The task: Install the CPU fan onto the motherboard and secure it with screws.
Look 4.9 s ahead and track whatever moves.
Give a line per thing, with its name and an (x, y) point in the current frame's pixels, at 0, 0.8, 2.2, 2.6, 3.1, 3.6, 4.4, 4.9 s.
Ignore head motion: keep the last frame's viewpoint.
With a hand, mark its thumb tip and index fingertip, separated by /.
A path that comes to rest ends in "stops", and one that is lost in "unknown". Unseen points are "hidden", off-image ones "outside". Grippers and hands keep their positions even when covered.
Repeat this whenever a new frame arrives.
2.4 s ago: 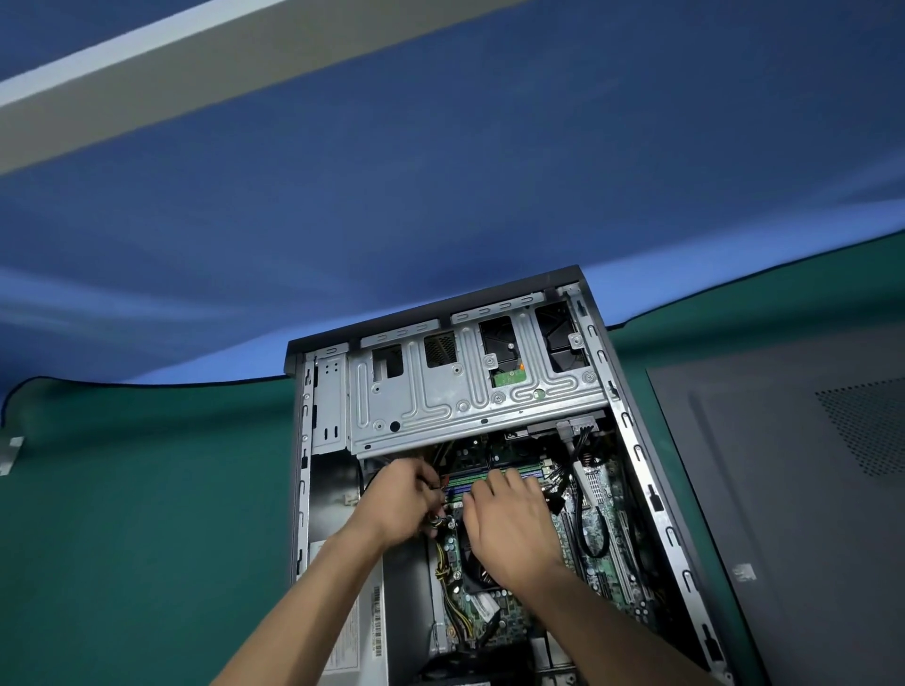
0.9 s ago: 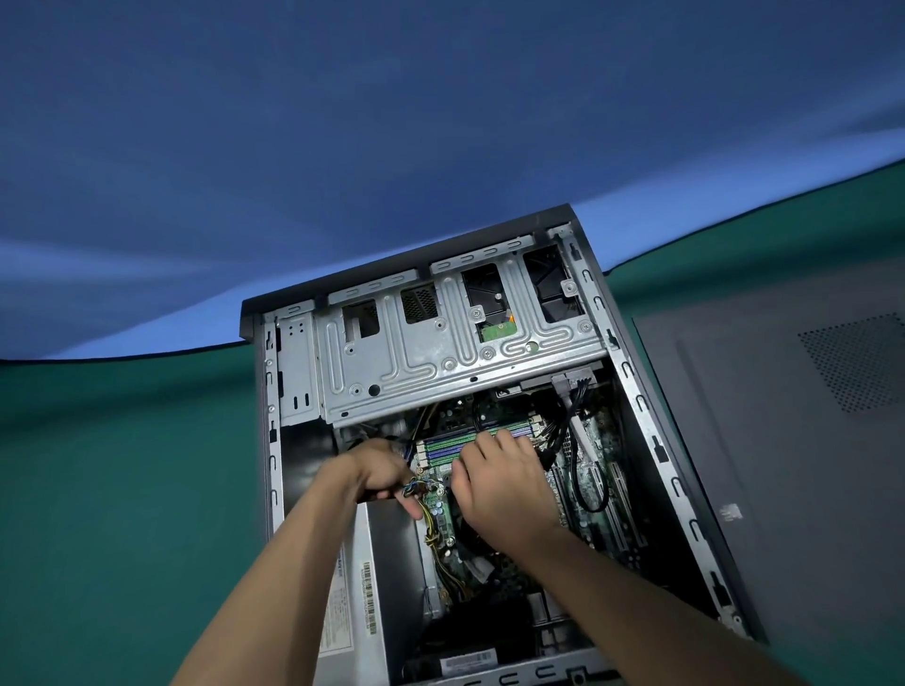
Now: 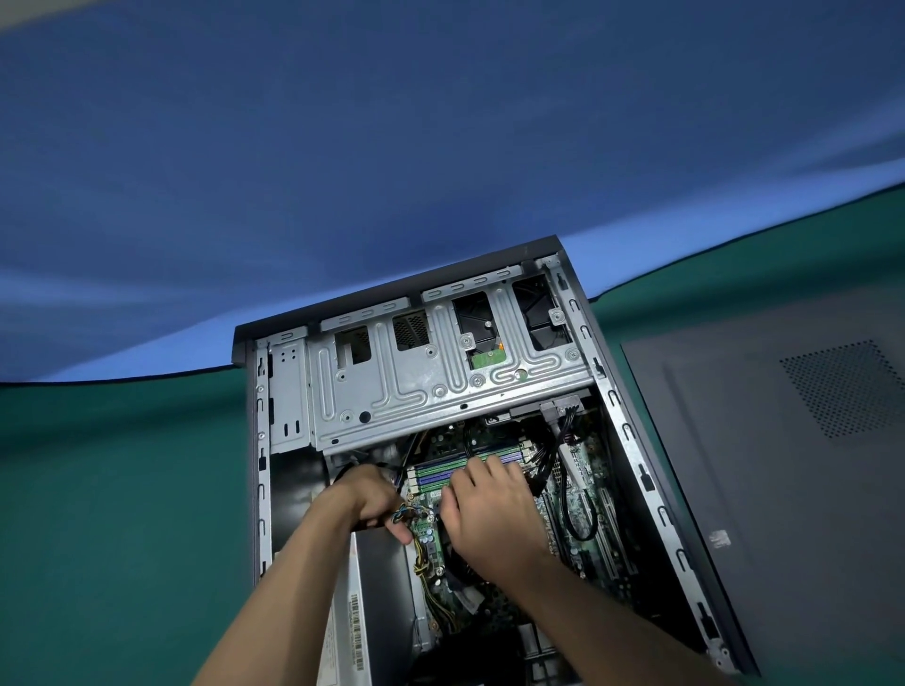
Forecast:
left hand: (392, 526)/(387, 520) (393, 509)/(386, 502) (401, 521)/(389, 515) (406, 524)/(399, 520) (398, 521)/(398, 519) (384, 497)/(397, 516) (384, 522)/(380, 521) (381, 505)/(388, 513)

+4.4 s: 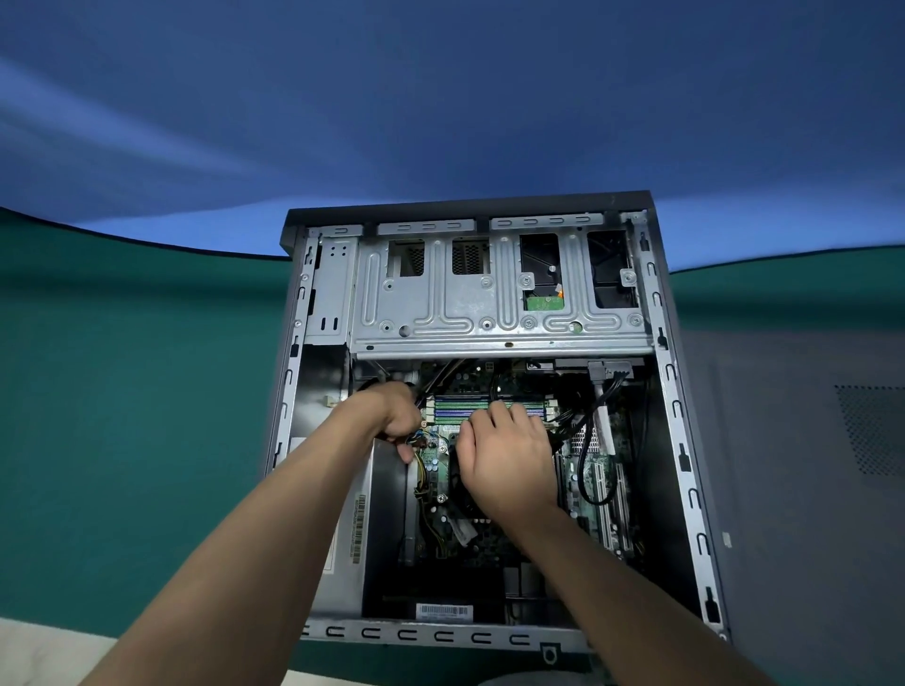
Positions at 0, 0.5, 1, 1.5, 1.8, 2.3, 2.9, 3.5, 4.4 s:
left hand: (393, 443)/(388, 441) (394, 425)/(397, 435) (402, 430)/(410, 439) (405, 431)/(413, 445) (404, 423)/(411, 440) (406, 420)/(411, 431) (427, 424)/(430, 432) (462, 467)/(462, 439) (610, 517)/(609, 566)
right hand: (471, 420)/(482, 436) (471, 420)/(482, 436) (472, 421)/(483, 436) (471, 420)/(481, 434) (472, 423)/(481, 438) (471, 424)/(482, 439) (468, 416)/(479, 422) (529, 468)/(521, 483) (710, 490)/(699, 493)

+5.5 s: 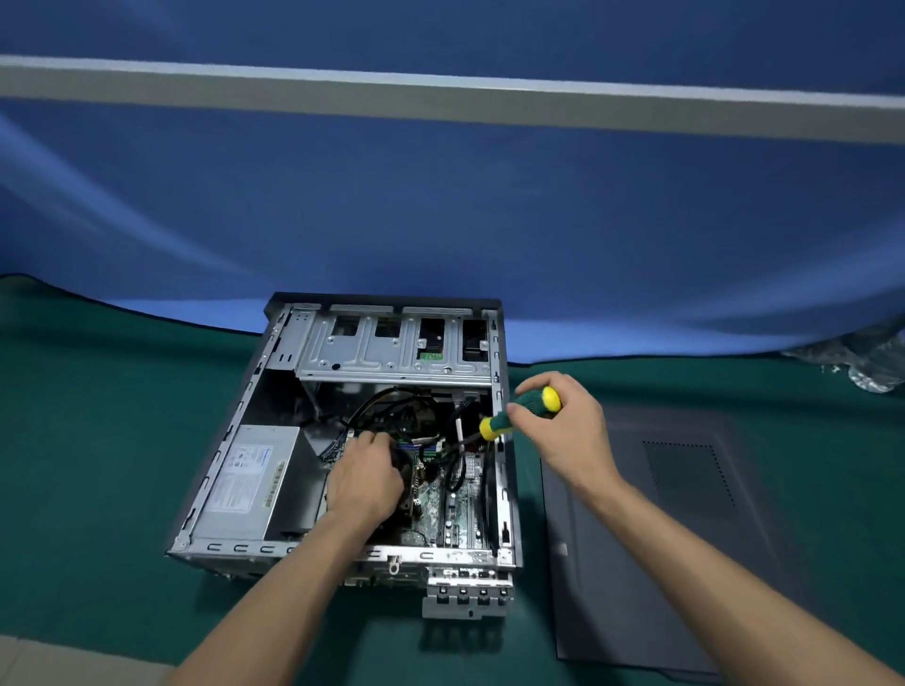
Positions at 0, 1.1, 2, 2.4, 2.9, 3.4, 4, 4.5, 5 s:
green and yellow screwdriver: (499, 424) (439, 413) (417, 414) (406, 408) (421, 411) (427, 421) (436, 422) (416, 418) (415, 418)
left hand: (388, 459)/(385, 439) (408, 446)/(396, 451) (404, 446)/(396, 452) (403, 441)/(396, 451) (409, 445)/(398, 448) stops
right hand: (507, 405)/(513, 396) (452, 380)/(462, 386) (418, 373)/(437, 384) (399, 365)/(414, 372) (415, 379)/(431, 380) (420, 383)/(446, 375) (458, 375)/(470, 371) (418, 388)/(429, 372) (409, 392)/(428, 375)

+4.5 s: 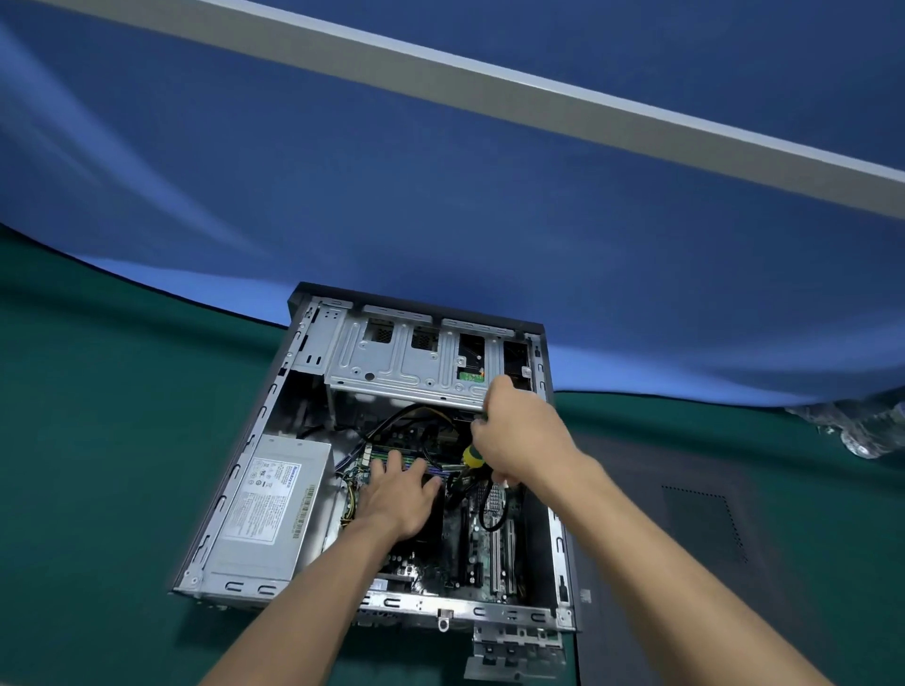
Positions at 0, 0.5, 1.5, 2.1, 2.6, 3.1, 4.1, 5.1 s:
green and yellow screwdriver: (478, 453) (478, 452) (496, 459) (487, 460) (479, 457) (478, 459) (490, 463) (503, 495)
left hand: (437, 473)/(423, 475) (440, 475)/(423, 467) (441, 477)/(422, 465) (440, 474)/(421, 467) (440, 479)/(420, 465) (424, 485)/(429, 466) (412, 477)/(427, 466) (416, 476)/(427, 467)
right hand: (482, 419)/(491, 400) (472, 422)/(489, 404) (503, 417)/(521, 425) (496, 406)/(513, 413) (481, 406)/(496, 407) (476, 421)/(488, 416) (496, 416)/(513, 429) (508, 445)/(534, 465)

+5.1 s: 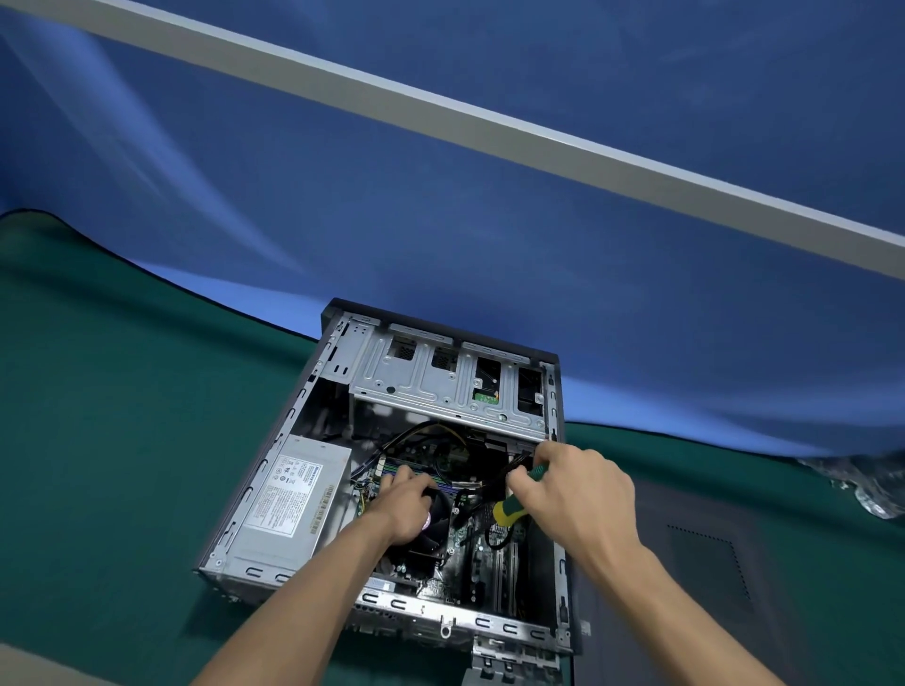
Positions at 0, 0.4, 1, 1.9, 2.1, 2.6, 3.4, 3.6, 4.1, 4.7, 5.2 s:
green and yellow screwdriver: (511, 509) (501, 512) (495, 516) (480, 503) (479, 507) stops
right hand: (519, 462)/(543, 482) (510, 467)/(525, 479) (505, 467)/(527, 490) (472, 465)/(496, 469) (472, 457)/(492, 465) (474, 467)/(482, 464) (473, 483)/(480, 457) (474, 478)/(496, 486) (462, 456)/(479, 456) (481, 460)/(489, 465) (465, 480)/(474, 452)

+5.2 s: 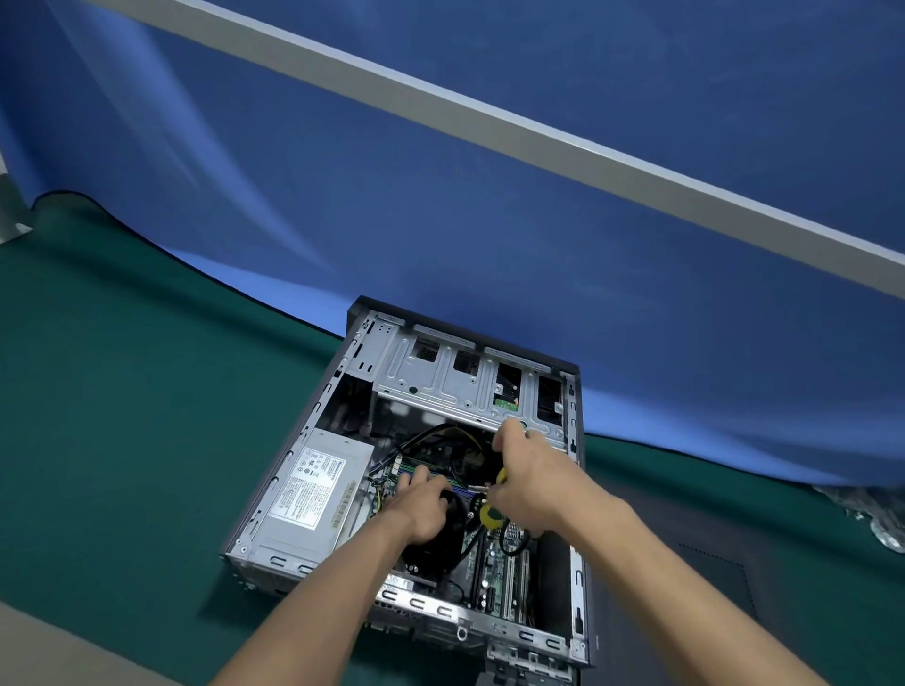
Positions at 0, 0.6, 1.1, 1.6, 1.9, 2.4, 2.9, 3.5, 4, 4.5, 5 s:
green and yellow screwdriver: (495, 511) (483, 509) (497, 503) (497, 514) (496, 516) (498, 508) (528, 445) (456, 447) (449, 447) (443, 445) (418, 442)
left hand: (442, 493)/(450, 484) (435, 500)/(449, 490) (441, 491)/(451, 483) (439, 491)/(450, 482) (438, 491)/(449, 482) (433, 493)/(448, 482) (445, 495)/(442, 480) (443, 520)/(466, 481) (461, 512)/(462, 483) (455, 525)/(472, 483) (465, 521)/(470, 481)
right hand: (489, 485)/(497, 457) (475, 468)/(492, 469) (499, 463)/(512, 472) (490, 481)/(517, 499) (492, 477)/(508, 486) (500, 472)/(512, 481) (551, 401)/(566, 422) (468, 403)/(483, 419) (460, 404)/(472, 419) (440, 424)/(454, 403) (397, 413)/(432, 405)

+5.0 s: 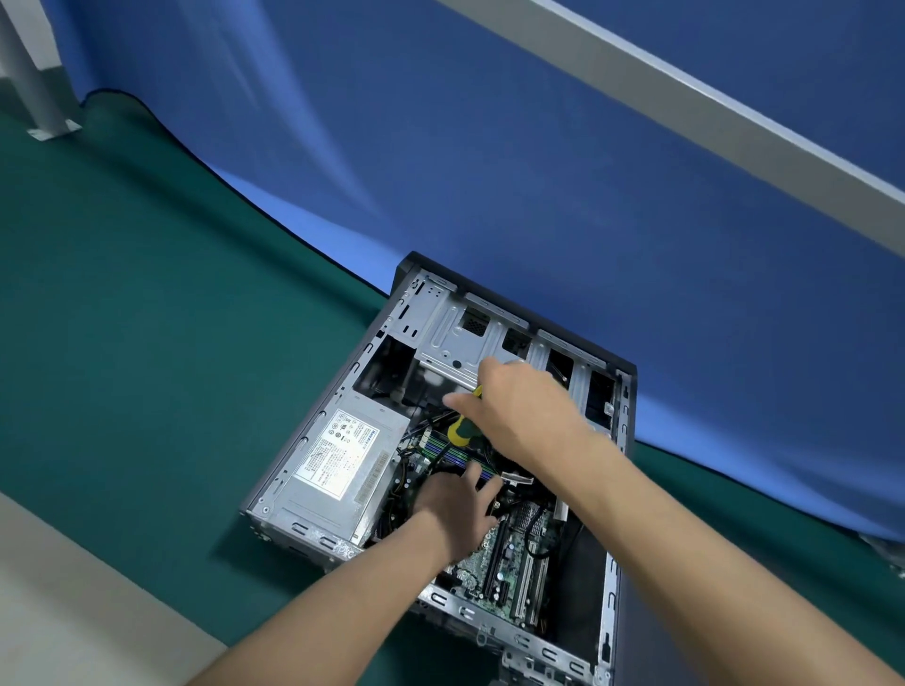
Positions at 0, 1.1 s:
left hand: (492, 514)/(502, 471) (495, 519)/(484, 475)
right hand: (445, 394)/(484, 391) (469, 386)/(490, 400)

